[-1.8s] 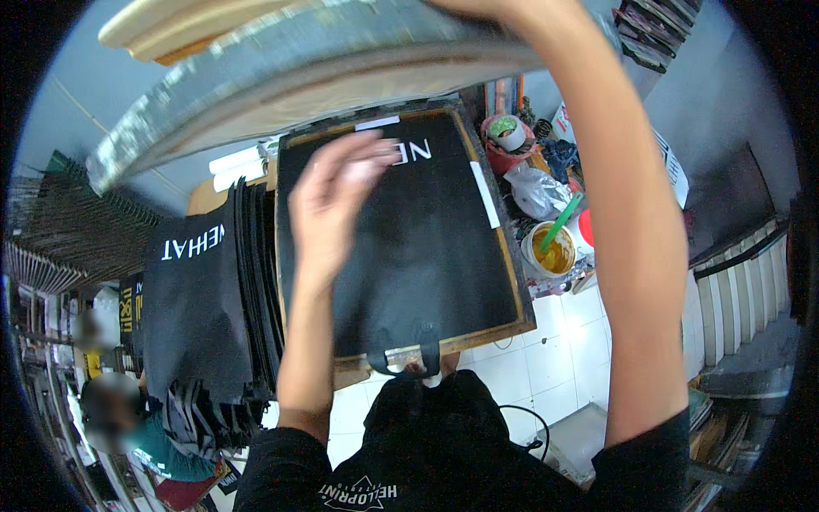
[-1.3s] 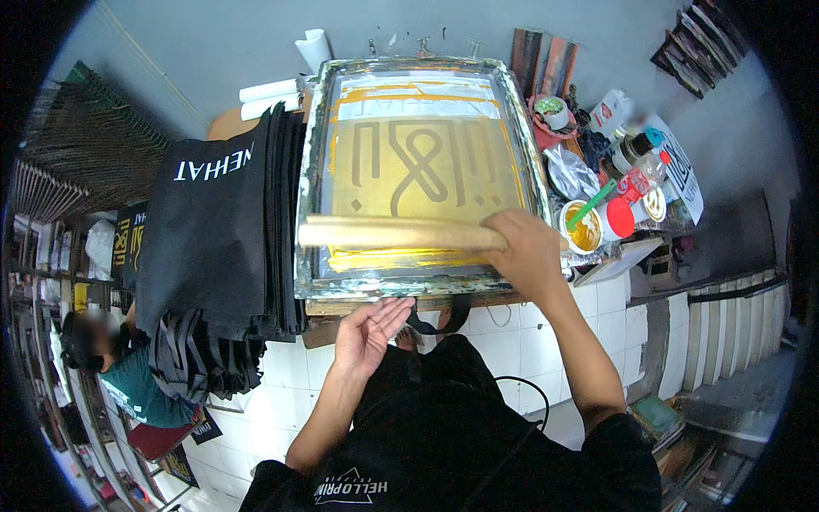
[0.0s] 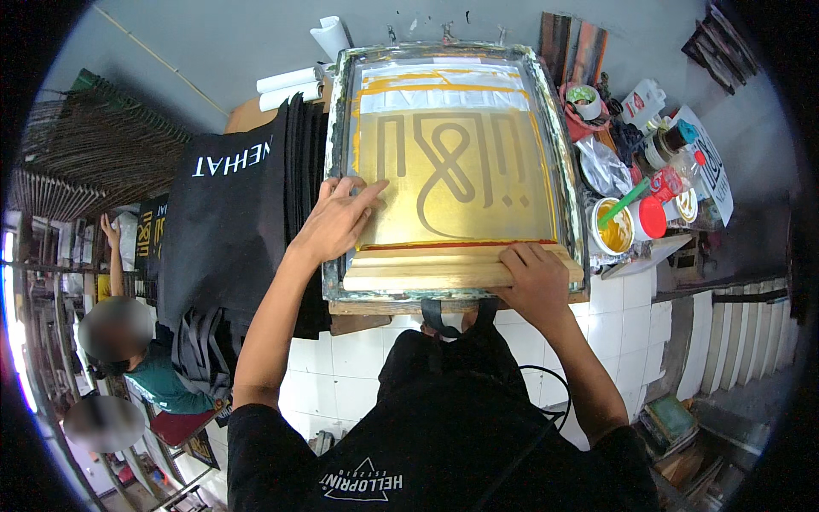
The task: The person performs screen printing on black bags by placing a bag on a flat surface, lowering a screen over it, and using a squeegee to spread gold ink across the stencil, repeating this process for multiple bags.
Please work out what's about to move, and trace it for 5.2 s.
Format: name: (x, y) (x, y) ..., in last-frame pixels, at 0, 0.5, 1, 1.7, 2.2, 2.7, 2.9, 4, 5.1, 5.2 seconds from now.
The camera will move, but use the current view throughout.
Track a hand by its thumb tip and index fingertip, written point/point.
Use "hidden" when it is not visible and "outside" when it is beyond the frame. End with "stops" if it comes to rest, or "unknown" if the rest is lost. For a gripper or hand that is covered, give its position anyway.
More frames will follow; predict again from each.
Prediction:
white tub of gold ink: (612, 228) (612, 228) (612, 228) (619, 224) (540, 239) (428, 182) (405, 155) (421, 97) (380, 107) (395, 116)
green spatula: (623, 205) (623, 205) (623, 205) (625, 165) (589, 214) (500, 192) (489, 160) (529, 104) (495, 138) (526, 136)
left hand: (367, 214)/(383, 188) (336, 256)/(319, 214) (493, 310)/(493, 300) (645, 281)/(619, 183) (547, 291)/(557, 190) (403, 219)/(413, 125) (377, 186)/(372, 102) (420, 123)/(406, 61) (365, 144)/(346, 74) (380, 149)/(374, 81)
right hand: (495, 285)/(508, 264) (488, 304)/(501, 271) (619, 261)/(612, 258) (668, 251)/(649, 234) (631, 240)/(627, 211) (534, 222)/(512, 207) (500, 175)/(485, 150) (581, 119)/(576, 115) (507, 144)/(505, 129) (537, 138)/(532, 128)

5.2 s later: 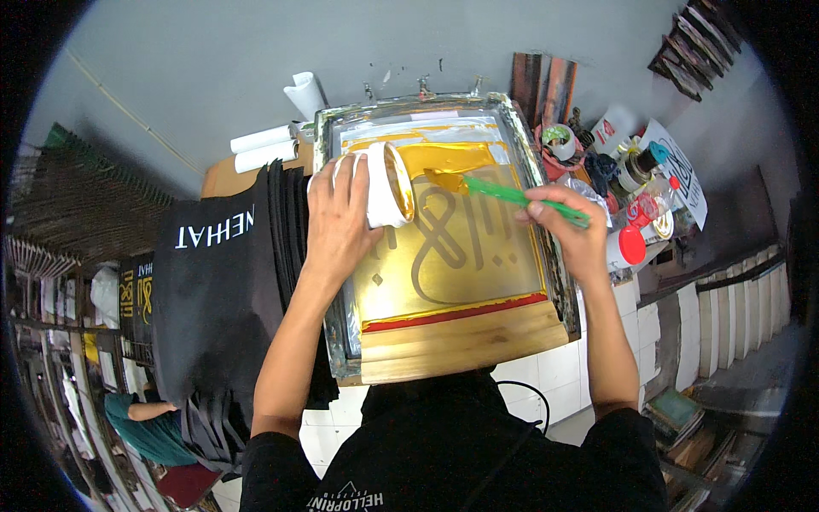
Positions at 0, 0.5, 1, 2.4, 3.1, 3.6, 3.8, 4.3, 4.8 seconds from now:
white tub of gold ink: (381, 186) (401, 204) (375, 182) (362, 171) (413, 178) (450, 179) (449, 179) (552, 196) (602, 262)
green spatula: (512, 196) (457, 220) (440, 202) (502, 197) (504, 187) (544, 186) (545, 204) (594, 183) (624, 231)
left hand: (371, 224)/(363, 158) (387, 228)/(368, 175) (376, 217)/(343, 160) (358, 211)/(336, 146) (409, 218)/(385, 154) (445, 218)/(425, 153) (445, 218)/(426, 153) (555, 240)/(531, 167) (594, 306)/(580, 257)
right hand: (530, 210)/(524, 200) (471, 229)/(460, 219) (493, 211)/(480, 205) (522, 204)/(517, 194) (516, 224)/(509, 207) (558, 196)/(554, 191) (565, 206)/(560, 204) (624, 194)/(616, 172) (586, 295)/(595, 269)

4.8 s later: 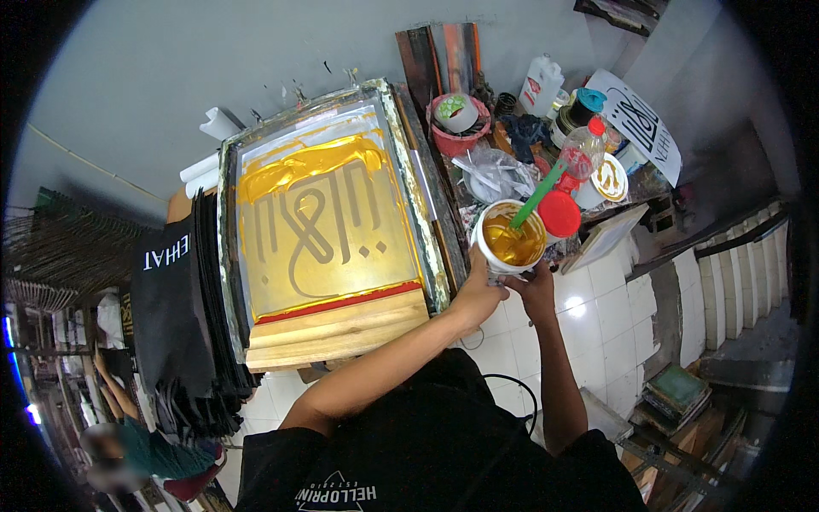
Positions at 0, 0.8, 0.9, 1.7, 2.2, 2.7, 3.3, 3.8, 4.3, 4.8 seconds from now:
screen printing frame: (322, 215) (322, 215) (322, 215) (325, 229) (332, 225) (333, 227) stops
wooden squeegee: (338, 328) (346, 326) (347, 326) (333, 288) (343, 303) (320, 170) (295, 152) (302, 156) (305, 180) (312, 238)
green spatula: (535, 198) (513, 198) stops
left hand: (505, 291)/(485, 235) (300, 368)/(285, 341) (291, 371)/(275, 342) (278, 362)/(230, 333) (275, 365)/(226, 332) (260, 359)/(216, 331) (241, 181)/(234, 160) (250, 175)/(243, 171) (252, 204)/(245, 197) (255, 263)/(248, 255)
right hand: (504, 278)/(517, 247) (406, 348)/(401, 311) (399, 353)/(391, 316) (354, 307)/(352, 285) (357, 314)/(350, 303) (332, 175)/(332, 161) (329, 148)/(340, 126) (328, 157)/(352, 132) (329, 185)/(358, 159) (339, 245)/(370, 218)

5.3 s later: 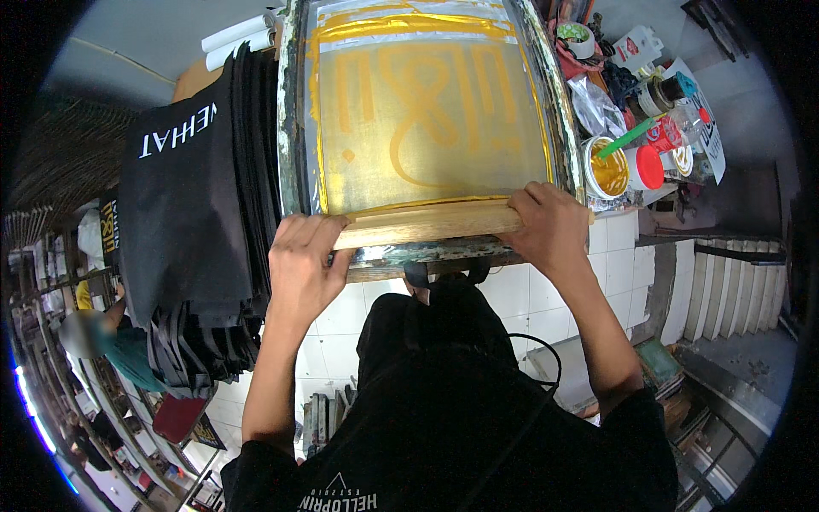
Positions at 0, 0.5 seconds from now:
left hand: (348, 246)/(343, 224) (347, 271)/(255, 236)
right hand: (504, 225)/(518, 207) (527, 228)/(528, 210)

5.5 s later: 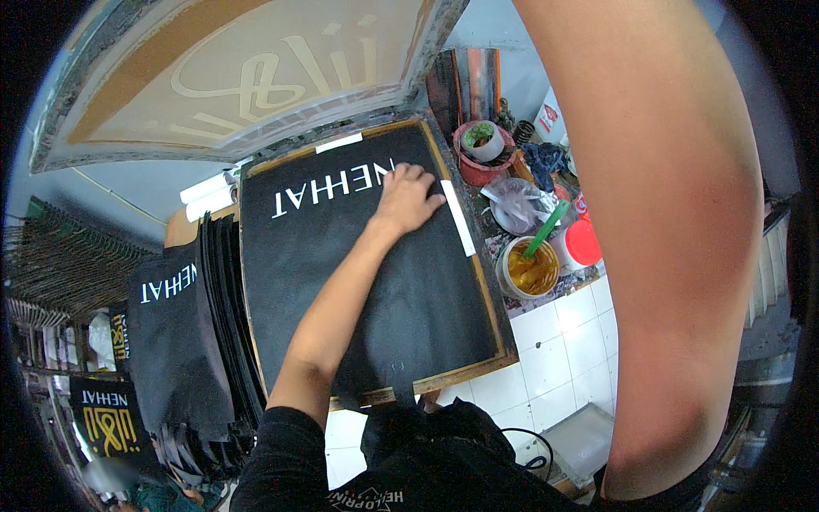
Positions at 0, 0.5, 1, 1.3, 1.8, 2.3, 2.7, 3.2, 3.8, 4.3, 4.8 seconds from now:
screen printing frame: hidden hidden (247, 113) (261, 179) (349, 258) (353, 258) (353, 259) (351, 264) stops
wooden squeegee: hidden hidden hidden (157, 125) (359, 347) (362, 353) (364, 355) (327, 207) (311, 186) (315, 219) (336, 315)
black tote bag with white lettering: (365, 262) (364, 263) (361, 262) (360, 287) stops
left hand: (446, 204)/(431, 180) (458, 256)/(432, 183) (460, 249)/(431, 178) (238, 269)/(260, 221) (316, 399)/(336, 395) (313, 406)/(334, 397) (314, 409)/(334, 402) (285, 405)/(313, 397) (265, 207)/(259, 194) (270, 241)/(261, 231) (280, 337)/(272, 324)

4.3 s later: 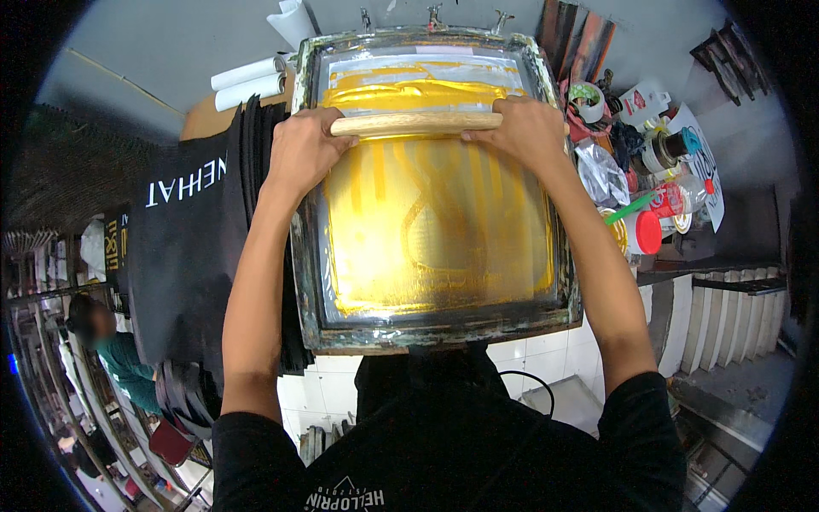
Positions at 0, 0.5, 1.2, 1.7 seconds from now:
screen printing frame: (435, 189) (435, 189) (435, 189) (408, 100)
wooden squeegee: (417, 124) (431, 243) (450, 306) outside
left hand: (352, 138)/(341, 124) (350, 260)/(344, 242) (369, 340)/(293, 298) (190, 311)/(63, 289)
right hand: (469, 139)/(502, 120) (494, 248)/(518, 229) (516, 311)/(518, 300) (693, 115)/(718, 99)

